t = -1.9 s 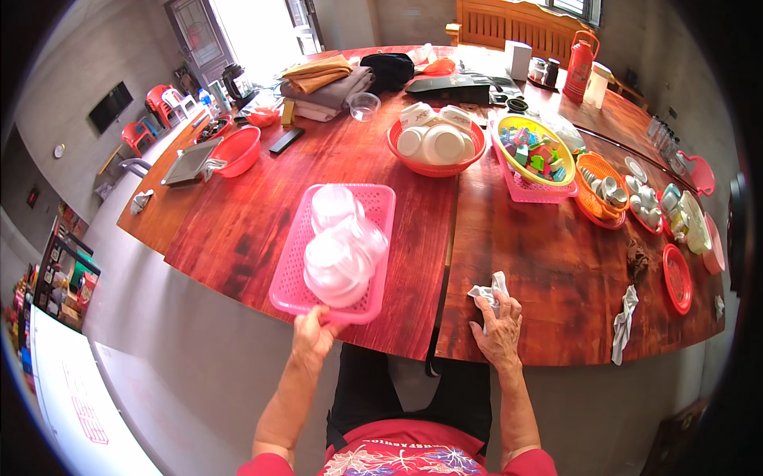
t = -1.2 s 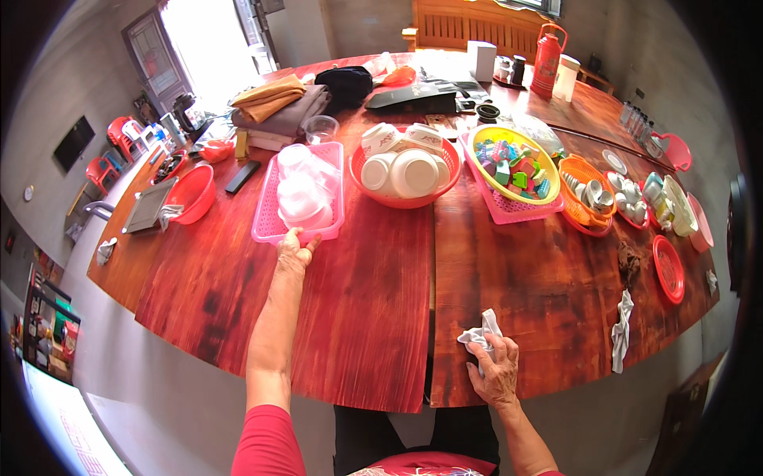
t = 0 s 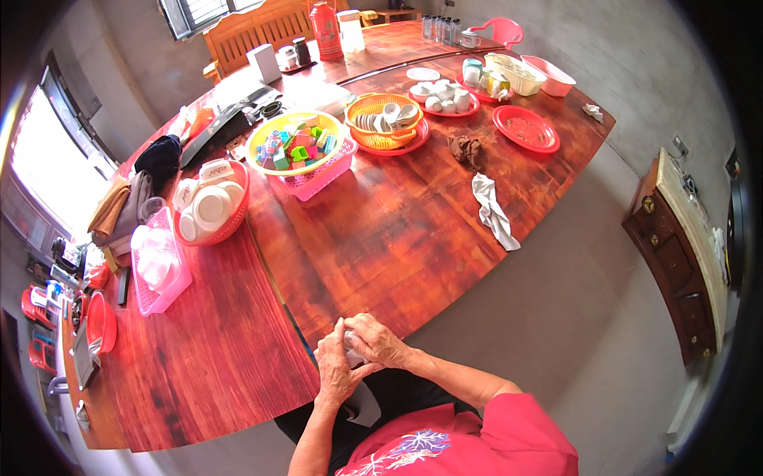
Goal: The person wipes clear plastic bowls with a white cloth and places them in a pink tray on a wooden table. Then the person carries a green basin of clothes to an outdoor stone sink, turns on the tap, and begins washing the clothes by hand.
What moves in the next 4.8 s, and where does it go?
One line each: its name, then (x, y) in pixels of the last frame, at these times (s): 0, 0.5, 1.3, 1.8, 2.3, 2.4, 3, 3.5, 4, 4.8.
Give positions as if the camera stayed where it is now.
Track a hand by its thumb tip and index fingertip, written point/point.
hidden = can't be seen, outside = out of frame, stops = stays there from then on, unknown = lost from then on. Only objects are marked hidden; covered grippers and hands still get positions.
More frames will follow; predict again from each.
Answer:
white cloth: (353, 346) (356, 330) (344, 329) (309, 336) (282, 345) (282, 344) (293, 369) (301, 377) (327, 305) (342, 290)
long white cloth: (492, 213) (492, 213) (492, 213) (492, 213) (493, 204) (486, 204) (429, 258) (431, 264) (410, 268) hidden
left hand: (377, 365)/(341, 322) (350, 334)/(340, 328) (356, 338)/(350, 327) (312, 329)/(303, 329) (302, 338)/(282, 334) (298, 339)/(281, 337) (308, 359)/(293, 361) (314, 371)/(306, 365) (340, 300)/(329, 291) (386, 236)/(423, 242)
right hand: (352, 341)/(347, 329) (363, 294)/(365, 293) (364, 321)/(366, 315) (371, 323)/(371, 311) (481, 214)/(482, 204) (474, 213)/(473, 208) (432, 294)/(424, 275) (428, 304)/(422, 287) (404, 269)/(409, 275) (398, 229)/(395, 222)

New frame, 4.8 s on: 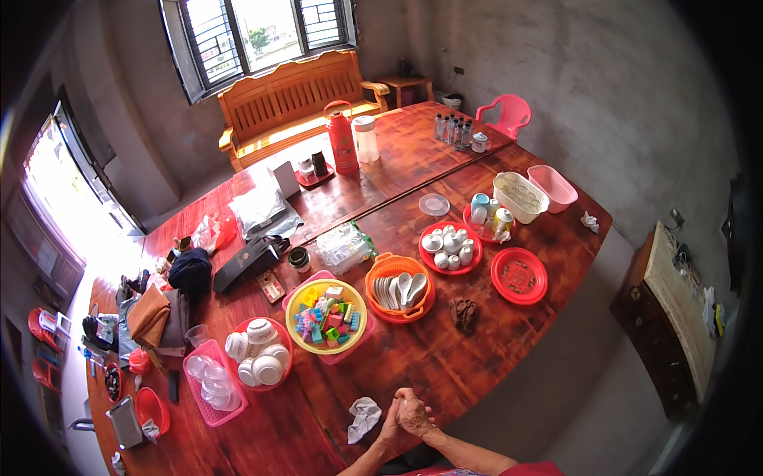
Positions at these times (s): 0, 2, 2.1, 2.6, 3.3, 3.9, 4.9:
long white cloth: hidden (582, 268) (583, 258) (564, 266) (540, 241) (551, 246) (527, 239)
left hand: (394, 401)/(417, 400) (573, 279)/(573, 280) (576, 264)/(572, 267) (557, 275)/(554, 279) (545, 258)/(535, 250) (552, 254)/(545, 253) (532, 246)/(525, 246)
right hand: (401, 400)/(400, 394) (586, 269)/(582, 271) (585, 250)/(583, 247) (579, 244)/(575, 235) (592, 233)/(588, 232) (594, 231)/(589, 232) (581, 227)/(579, 229)

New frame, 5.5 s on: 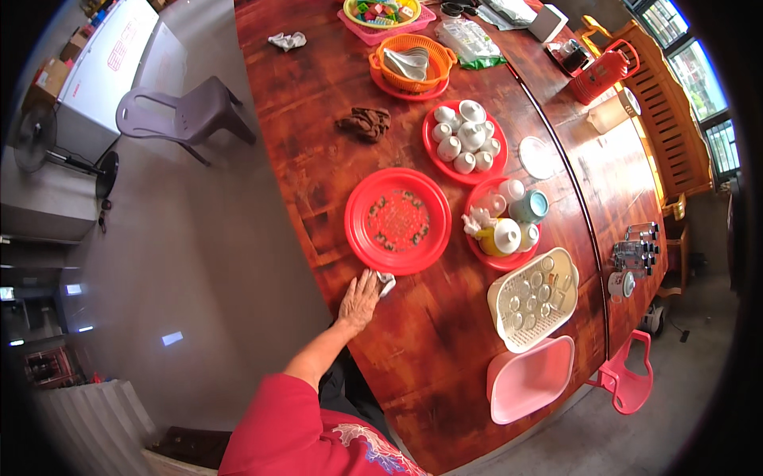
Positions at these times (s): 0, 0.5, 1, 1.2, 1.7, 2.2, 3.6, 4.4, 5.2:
long white cloth: (385, 283) (402, 356) (349, 365) (301, 288) (343, 165) (380, 138) hidden hidden hidden
left hand: (373, 301)/(377, 281) (399, 359)/(406, 355) (319, 358)/(320, 365) (231, 301)/(237, 303) (223, 260)/(233, 265) (195, 228)/(205, 232) (125, 334)/(124, 336) unknown
right hand: (418, 452)/(415, 449) (420, 402)/(430, 387) (344, 357)/(348, 350) (306, 287)/(303, 276) (345, 176)/(355, 177) (376, 136)/(397, 119) (87, 219)/(91, 219) (69, 227)/(73, 226) (57, 252)/(59, 251)

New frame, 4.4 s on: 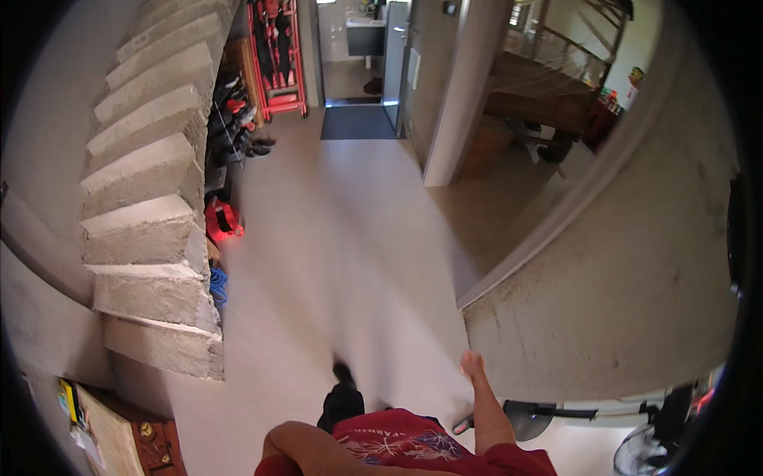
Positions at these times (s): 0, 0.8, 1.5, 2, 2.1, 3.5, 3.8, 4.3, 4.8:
left hand: outside (271, 66)/(273, 33) (311, 23)/(328, 10) (322, 5)/outside (321, 5)/outside (315, 56)/(314, 59) (316, 60)/(314, 64) (306, 62)/(304, 66) (266, 66)/(268, 71)
right hand: (468, 360)/(467, 364) (436, 263)/(437, 272) (407, 206)/(409, 213) (382, 104)/(381, 107) (379, 103)/(379, 105) (370, 79)/(369, 82) (369, 77)/(369, 81) (339, 58)/(339, 60) (330, 69)/(332, 70)

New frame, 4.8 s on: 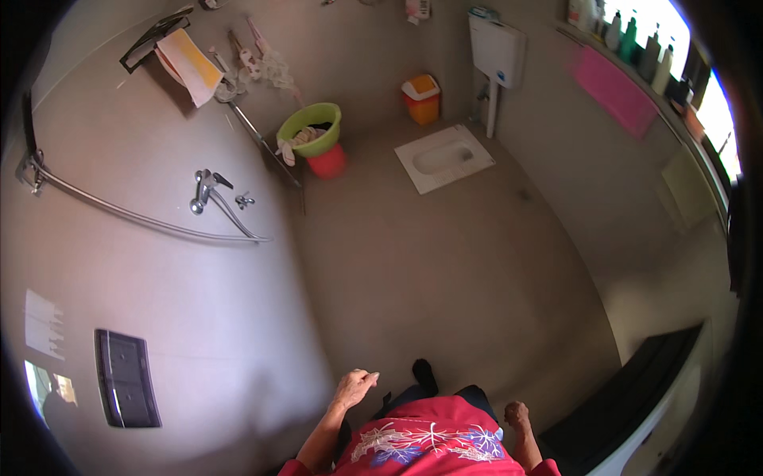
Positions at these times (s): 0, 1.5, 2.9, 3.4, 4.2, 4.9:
green basin of clothes: (309, 130) (309, 130) (304, 138) (317, 181) (386, 211) (425, 247)
cream striped towel: (297, 142) (297, 142) (304, 159) (315, 162) (401, 193) (438, 220)
left hand: (379, 376)/(375, 379) (265, 127)/(267, 133) (261, 112)/(266, 116) (276, 71)/(259, 78) (405, 83)/(409, 93) (431, 85)/(440, 104)
right hand: (509, 409)/(507, 412) (301, 84)/(310, 90) (297, 76)/(299, 81) (305, 77)/(304, 82) (304, 86)/(302, 92) (298, 108)/(295, 120)

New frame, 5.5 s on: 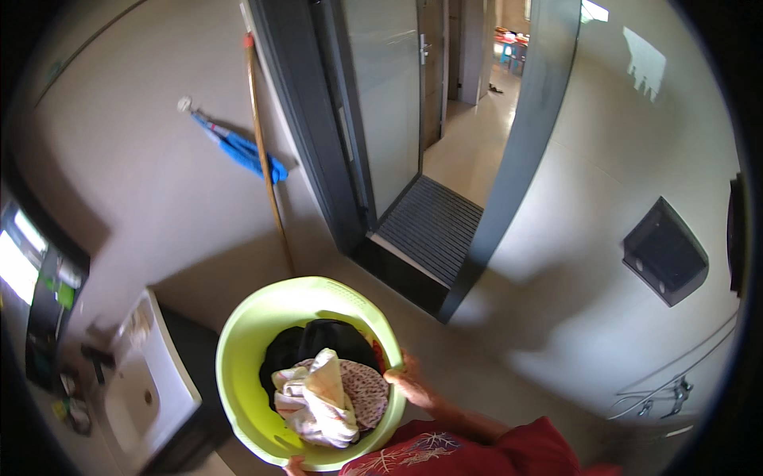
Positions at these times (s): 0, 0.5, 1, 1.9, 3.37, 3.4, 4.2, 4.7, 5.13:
green basin of clothes: (310, 374) (340, 210) (382, 165) (474, 91) (517, 51) (518, 51) (515, 43) (504, 33) (501, 25)
cream striped towel: (315, 400) (332, 238) (370, 187) (462, 100) (513, 56) (515, 56) (515, 48) (505, 38) (503, 30)
left hand: (304, 450)/(295, 437) (293, 290)/(297, 280) (323, 221)/(330, 219) (427, 105)/(426, 102) (498, 53)/(498, 54) (500, 53)/(499, 54) (505, 46)/(503, 47) (498, 32)/(497, 35) (496, 24)/(496, 27)
right hand: (391, 370)/(390, 356) (402, 243)/(406, 231) (425, 194)/(433, 190) (494, 127)/(499, 128) (537, 69)/(538, 70) (538, 68)/(539, 69) (534, 52)/(533, 52) (523, 37)/(522, 37) (518, 28)/(516, 28)

